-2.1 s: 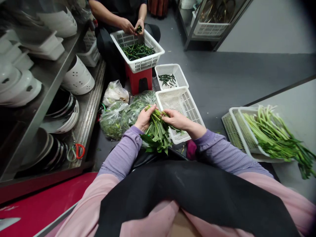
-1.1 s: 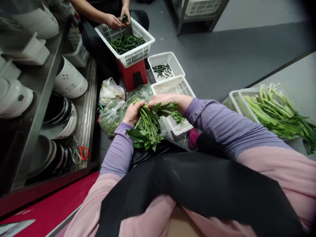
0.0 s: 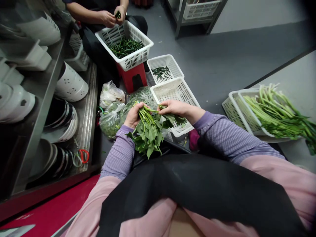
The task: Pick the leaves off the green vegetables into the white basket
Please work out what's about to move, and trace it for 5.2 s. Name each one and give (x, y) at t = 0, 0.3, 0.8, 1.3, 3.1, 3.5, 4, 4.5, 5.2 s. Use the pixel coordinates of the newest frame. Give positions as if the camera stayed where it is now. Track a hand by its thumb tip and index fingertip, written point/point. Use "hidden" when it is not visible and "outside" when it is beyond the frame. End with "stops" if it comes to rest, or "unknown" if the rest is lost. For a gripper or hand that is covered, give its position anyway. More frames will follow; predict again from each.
bunch of leafy green vegetables: (148, 129) (149, 130) (150, 129) (148, 130) (150, 130) (154, 129) stops
left hand: (143, 103)/(145, 107) (146, 103)/(148, 109) (144, 104)/(147, 108) (141, 101)/(144, 107) (147, 102)/(148, 107) (149, 103)/(152, 107) (151, 104)/(154, 108) (153, 106)/(152, 108) (151, 105)/(149, 107)
right hand: (159, 115)/(158, 112) (159, 115)/(157, 115) (155, 112)/(156, 115) (156, 121)/(161, 119) (166, 103)/(168, 106) (153, 118)/(155, 117) (158, 118)/(157, 117) (159, 119)/(155, 118) (157, 115)/(158, 118)

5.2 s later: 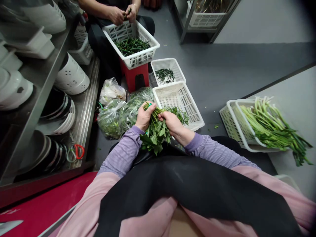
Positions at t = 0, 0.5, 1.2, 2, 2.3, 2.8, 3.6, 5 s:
bunch of leafy green vegetables: (156, 129) (157, 129) (153, 125) (165, 123) (163, 127) (159, 128) (160, 128) (159, 124)
left hand: (156, 105)/(153, 107) (155, 103)/(153, 107) (147, 99)/(146, 105) (158, 109)/(158, 109) (158, 112)/(159, 111) (158, 112)/(158, 111) (157, 113)/(157, 112) (156, 109)/(154, 109)
right hand: (160, 116)/(161, 119) (166, 109)/(166, 114) (153, 125)/(153, 121) (171, 107)/(169, 103) (163, 119)/(162, 119) (161, 120)/(162, 119) (163, 119)/(166, 121) (168, 113)/(170, 117)

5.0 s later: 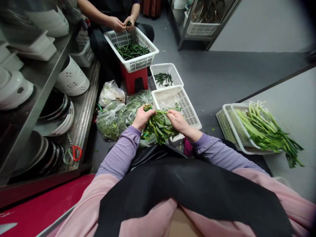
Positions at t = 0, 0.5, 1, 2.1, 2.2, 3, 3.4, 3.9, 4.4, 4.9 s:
left hand: (155, 111)/(153, 111) (153, 108)/(151, 108) (156, 111)/(155, 111) (159, 110)/(155, 111) (155, 109)/(153, 110) (156, 109)/(156, 111) (160, 111)/(160, 114) (155, 107)/(155, 111) (158, 110)/(156, 113) (160, 113)/(157, 114)
right hand: (166, 115)/(168, 118) (158, 122)/(159, 123) (164, 119)/(165, 122) (172, 108)/(173, 112) (178, 104)/(179, 108) (158, 121)/(159, 119) (162, 125)/(162, 123) (165, 123)/(163, 122) (159, 123)/(159, 123) (161, 121)/(162, 124)

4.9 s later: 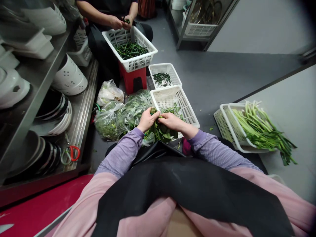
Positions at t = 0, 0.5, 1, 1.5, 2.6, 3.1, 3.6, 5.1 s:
bunch of leafy green vegetables: (159, 128) (158, 126) (155, 121) (160, 124) (162, 126) (165, 126) (163, 123) (158, 126)
left hand: (160, 113)/(157, 113) (159, 110)/(156, 112) (152, 106)/(152, 110) (153, 106)/(155, 110) (160, 109)/(159, 110) (163, 111)/(161, 111) (154, 106)/(154, 107) (156, 110)/(154, 110)
right hand: (160, 121)/(161, 124) (161, 114)/(164, 116) (169, 111)/(168, 115) (167, 123)/(162, 119) (163, 118)/(161, 114) (165, 113)/(163, 114) (186, 108)/(184, 108) (166, 121)/(165, 123)

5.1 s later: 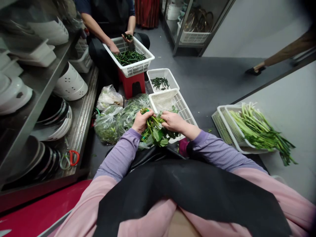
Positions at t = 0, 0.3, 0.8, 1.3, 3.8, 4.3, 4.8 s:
bunch of leafy green vegetables: (156, 128) (156, 127) (159, 130) (159, 129) (163, 124) (183, 126) (189, 122)
left hand: (153, 112)/(151, 112) (155, 112)/(152, 112) (154, 111)/(151, 111) (157, 112)/(154, 113) (161, 110)/(158, 111) (185, 111)/(178, 111) (191, 108)/(184, 107)
right hand: (163, 123)/(163, 124) (170, 115)/(170, 117) (161, 126)/(158, 129) (166, 124)/(168, 128) unknown

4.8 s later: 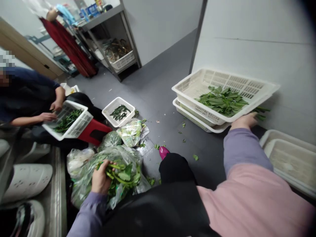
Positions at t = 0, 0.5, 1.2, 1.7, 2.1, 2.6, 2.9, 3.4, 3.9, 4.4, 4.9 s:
bunch of leafy green vegetables: (118, 174) (102, 193) (82, 201) (87, 198) (90, 197) (92, 194) (95, 192) (95, 195) (95, 200) (91, 204) (87, 204)
left hand: (110, 160)/(107, 161) (88, 177)/(90, 178) (69, 193)/(72, 193) (76, 186)/(79, 189) (84, 184)/(83, 188) (84, 185)/(84, 188) (83, 186)/(82, 189) (83, 185)/(82, 187) (81, 188)/(80, 191) (76, 190)/(77, 192) (72, 194)/(73, 193)

